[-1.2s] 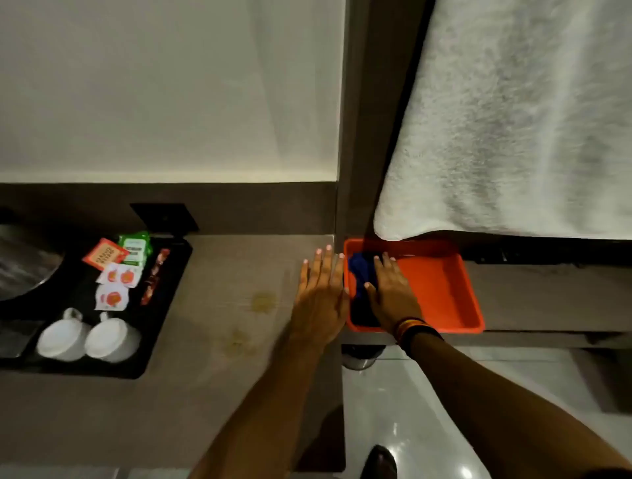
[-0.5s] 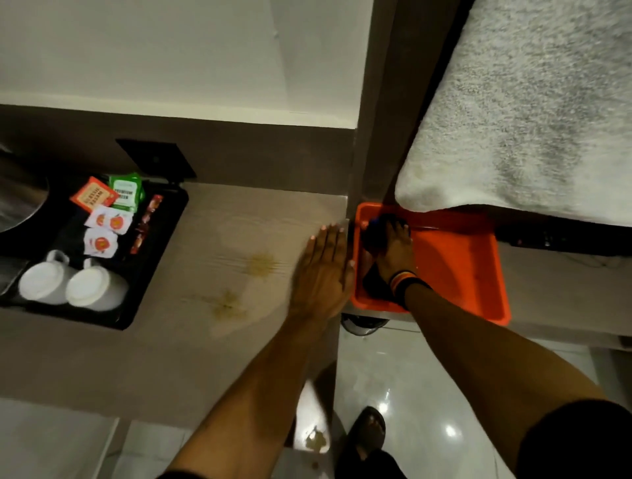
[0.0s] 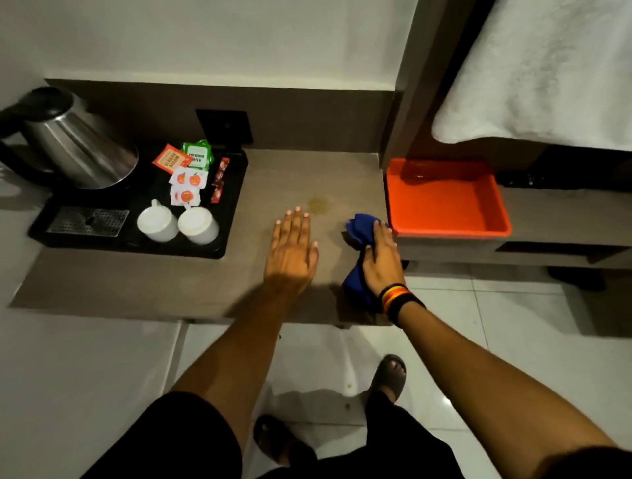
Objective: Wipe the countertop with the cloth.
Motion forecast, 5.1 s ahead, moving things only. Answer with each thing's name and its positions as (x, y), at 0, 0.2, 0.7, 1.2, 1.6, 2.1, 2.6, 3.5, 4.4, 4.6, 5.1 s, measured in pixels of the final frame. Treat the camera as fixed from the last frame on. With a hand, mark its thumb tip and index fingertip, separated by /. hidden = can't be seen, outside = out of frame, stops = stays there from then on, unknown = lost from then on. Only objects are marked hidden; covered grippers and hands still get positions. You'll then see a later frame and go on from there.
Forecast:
blue cloth: (360, 259) (345, 269) (329, 256) (302, 257) (298, 257) (355, 275) (346, 250) (296, 218) (343, 188) (350, 171) (309, 199)
left hand: (314, 243)/(305, 214) (275, 261)/(264, 238) (254, 266)/(240, 245) (255, 268)/(240, 246) (258, 268)/(246, 246) (267, 254)/(257, 230) (266, 245)/(255, 224) (263, 244)/(253, 222) (256, 251)/(249, 230) stops
right hand: (370, 247)/(378, 222) (337, 265)/(357, 243) (330, 242)/(336, 225) (298, 260)/(289, 241) (299, 266)/(285, 250) (347, 278)/(342, 256) (346, 251)/(347, 230) (289, 224)/(282, 204) (342, 191)/(344, 173) (353, 161)/(357, 154) (308, 201)/(304, 184)

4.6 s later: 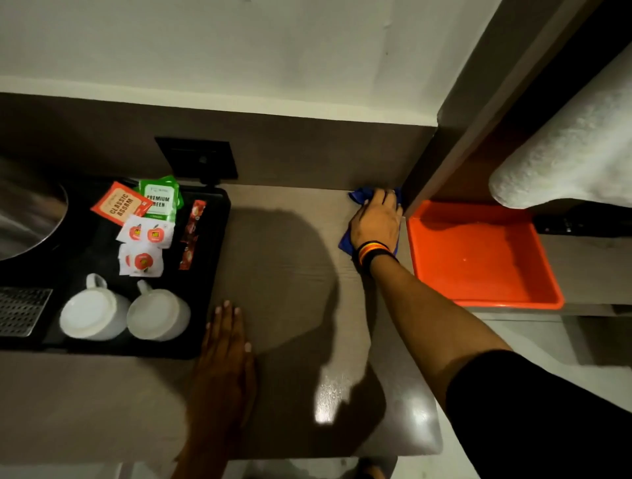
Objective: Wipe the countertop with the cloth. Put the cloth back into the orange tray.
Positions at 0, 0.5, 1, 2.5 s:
blue cloth: (363, 217) (314, 261) (312, 323) (456, 277)
left hand: (243, 346)/(232, 311) (241, 347)/(231, 312) (241, 351)/(226, 315) (391, 309)/(388, 274)
right hand: (368, 207)/(373, 196) (313, 264)/(308, 240) (313, 330)/(294, 304) (475, 262)/(476, 236)

